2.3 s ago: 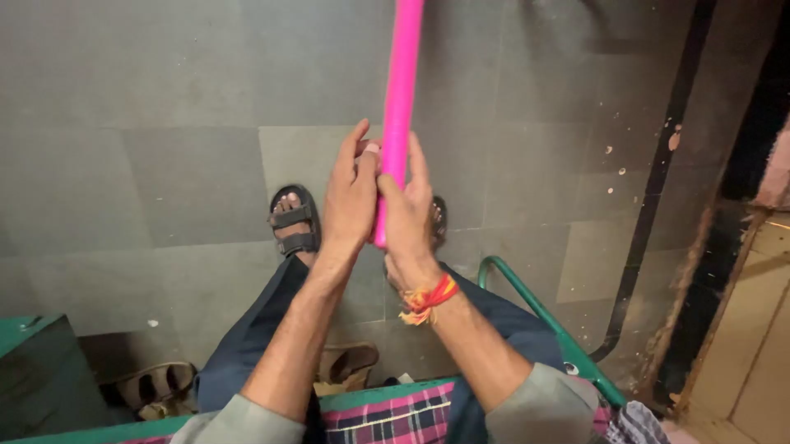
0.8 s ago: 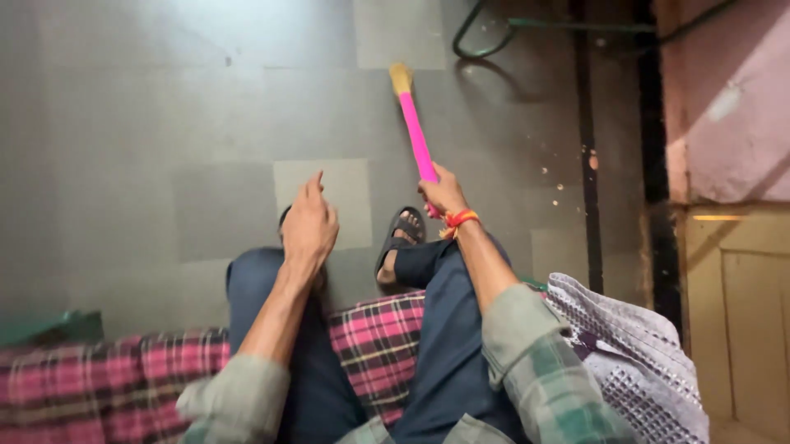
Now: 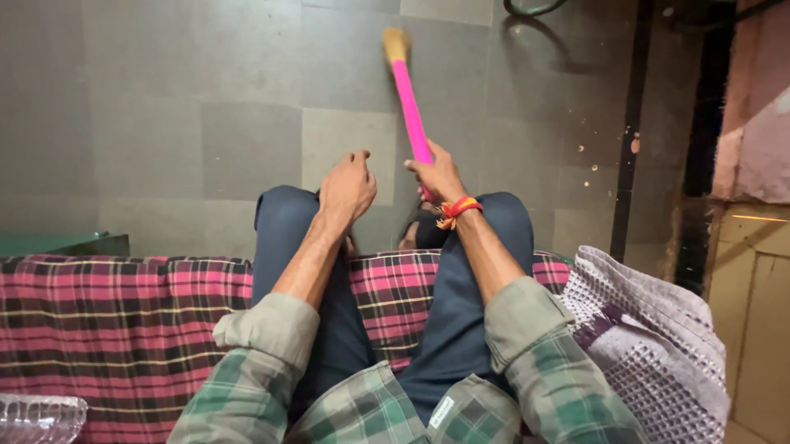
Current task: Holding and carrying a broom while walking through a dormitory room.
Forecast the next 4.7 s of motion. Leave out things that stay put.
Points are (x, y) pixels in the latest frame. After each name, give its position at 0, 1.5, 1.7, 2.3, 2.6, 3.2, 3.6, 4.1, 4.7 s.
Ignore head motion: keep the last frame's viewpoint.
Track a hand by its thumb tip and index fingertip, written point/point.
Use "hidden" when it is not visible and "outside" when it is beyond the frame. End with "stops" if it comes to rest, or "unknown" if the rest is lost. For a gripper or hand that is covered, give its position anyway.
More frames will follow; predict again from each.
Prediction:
grass broom with pink handle: (409, 101) (432, 104) (383, 114) (418, 104) (371, 107) (447, 107) (386, 93) (438, 104) (424, 73)
right hand: (409, 164)/(417, 137) (421, 162)/(424, 160) (397, 174)/(397, 164) (418, 162)/(415, 149) (393, 174)/(396, 146) (429, 158)/(435, 148) (404, 162)/(410, 134) (426, 160)/(433, 142) (422, 147)/(434, 121)

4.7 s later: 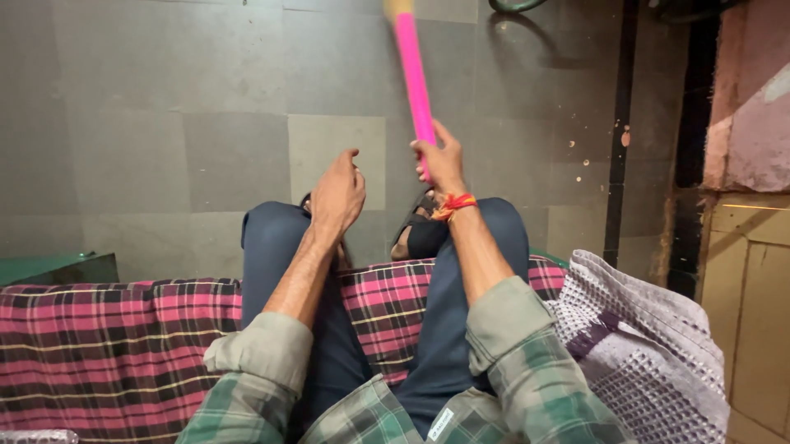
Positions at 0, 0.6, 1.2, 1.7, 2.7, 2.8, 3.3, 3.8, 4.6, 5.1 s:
grass broom with pink handle: (413, 68) (359, 86) (408, 76) (362, 75) (379, 75) (421, 66) (407, 88) (480, 109) (439, 96) (391, 98)
left hand: (356, 170)/(353, 151) (353, 171)/(350, 149) (355, 168)/(351, 145) (356, 167)/(351, 143) (352, 167)/(348, 144) (350, 167)/(347, 144) (348, 171)/(347, 149) (372, 157)/(371, 140) (396, 151)/(410, 142) (383, 166)/(385, 175)
right hand: (415, 144)/(426, 116) (390, 157)/(393, 125) (409, 143)/(424, 116) (387, 145)/(394, 113) (393, 148)/(405, 117) (413, 136)/(430, 110) (404, 156)/(418, 129) (446, 148)/(450, 144) (393, 153)/(406, 154) (371, 166)/(383, 151)

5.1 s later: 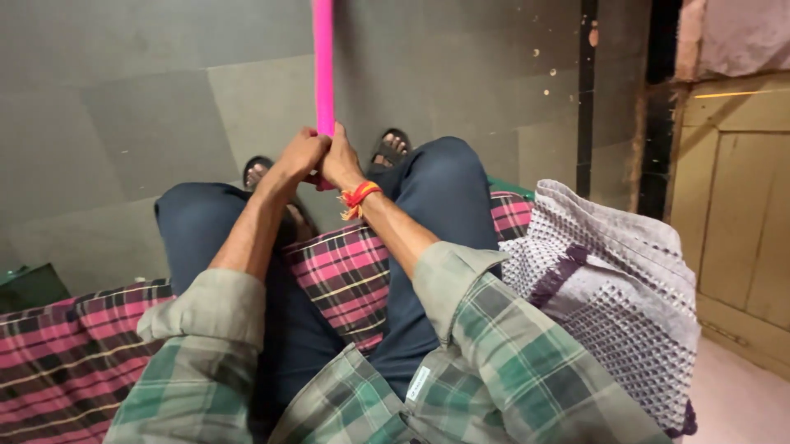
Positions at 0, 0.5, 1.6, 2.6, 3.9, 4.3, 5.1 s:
grass broom with pink handle: (323, 55) (309, 52) (284, 83) (307, 75) (304, 41) (291, 59) (296, 63)
left hand: (329, 139)/(334, 148) (326, 136)/(329, 144) (299, 162)/(298, 179) (343, 137)/(349, 165) (328, 117)/(342, 132) (326, 123)/(342, 148) (320, 120)/(327, 139)
right hand: (316, 141)/(327, 120) (316, 146)/(327, 123) (286, 159)/(282, 162) (331, 142)/(326, 148) (330, 131)/(318, 109) (328, 133)/(317, 129) (321, 130)/(313, 131)

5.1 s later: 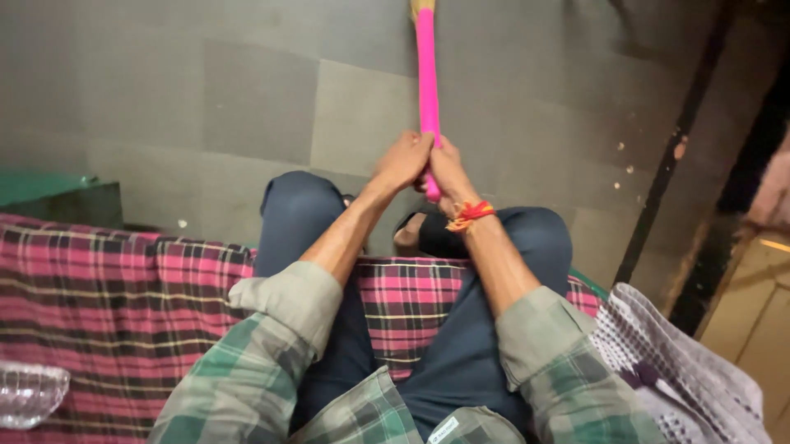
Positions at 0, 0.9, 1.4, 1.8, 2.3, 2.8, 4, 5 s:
grass broom with pink handle: (427, 72) (360, 222) (306, 118) (257, 231) (307, 121) (474, 80) (531, 15) outside
left hand: (426, 129)/(421, 149) (395, 112)/(384, 84) (397, 112)/(387, 88) (398, 114)/(388, 89) (395, 112)/(389, 89) (390, 122)/(386, 103) (498, 56)/(488, 38) (506, 30)/(494, 11)
right hand: (427, 140)/(418, 138) (433, 239)/(413, 215) (402, 196)/(413, 195) (401, 241)/(383, 210) (396, 195)/(404, 183) (452, 151)/(453, 143) (505, 83)/(522, 60) (521, 91)/(544, 56)

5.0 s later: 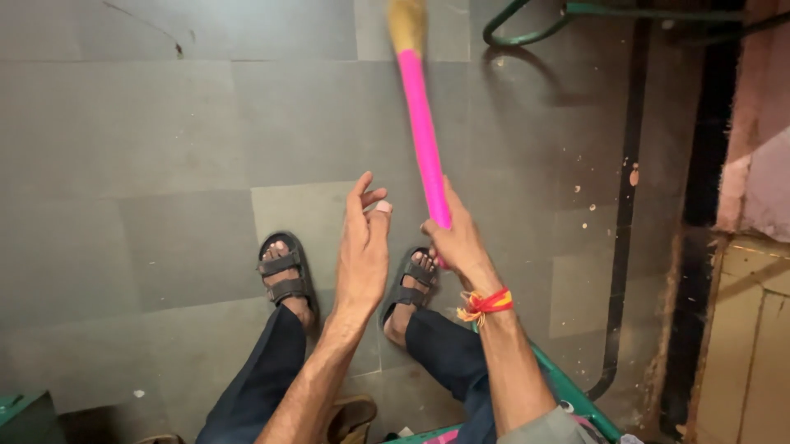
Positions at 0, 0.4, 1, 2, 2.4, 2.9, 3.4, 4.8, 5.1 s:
grass broom with pink handle: (421, 117) (349, 106) (367, 121) (275, 122) (371, 125) (264, 133) (359, 114) (328, 120) (416, 114)
left hand: (380, 209)/(365, 178) (356, 206)/(354, 174) (360, 199)/(347, 174) (326, 202)/(312, 168) (336, 206)/(321, 174) (338, 206)/(315, 167) (341, 204)/(321, 170) (340, 209)/(327, 174) (341, 208)/(325, 174)
right hand: (430, 228)/(447, 177) (396, 235)/(401, 180) (387, 228)/(405, 180) (353, 232)/(353, 196) (376, 226)/(378, 197) (354, 230)/(347, 224) (367, 219)/(369, 197) (359, 236)/(359, 189) (401, 210)/(422, 168)

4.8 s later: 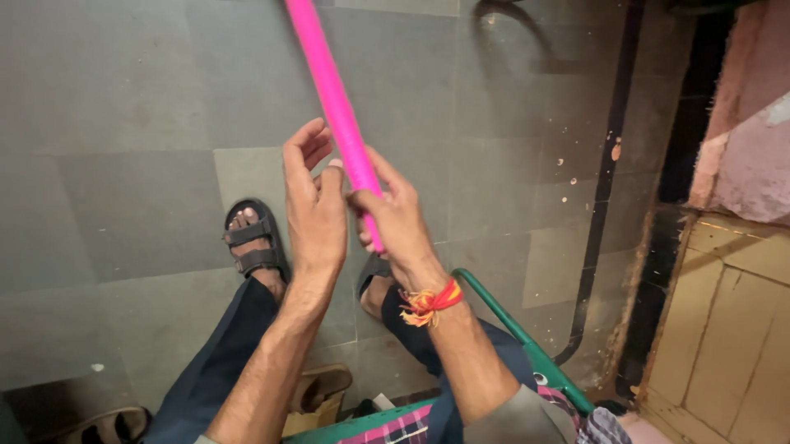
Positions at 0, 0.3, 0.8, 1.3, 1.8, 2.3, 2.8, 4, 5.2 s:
grass broom with pink handle: (321, 64) (419, 64) (295, 75) (367, 73) (295, 86) (371, 131) (385, 128) (430, 195) (490, 158)
left hand: (333, 166)/(319, 126) (334, 165)/(317, 126) (326, 166)/(314, 134) (347, 176)/(328, 142) (335, 176)/(300, 135) (365, 204)/(351, 166) (367, 219)/(353, 172) (346, 293)/(338, 256) (395, 254)/(403, 217)
right hand: (353, 197)/(353, 146) (398, 171)/(420, 127) (350, 203)/(350, 152) (366, 196)/(375, 154) (327, 212)/(326, 172) (353, 211)/(349, 205) (344, 216)/(338, 212) (374, 243)/(375, 239) (463, 242)/(465, 237)

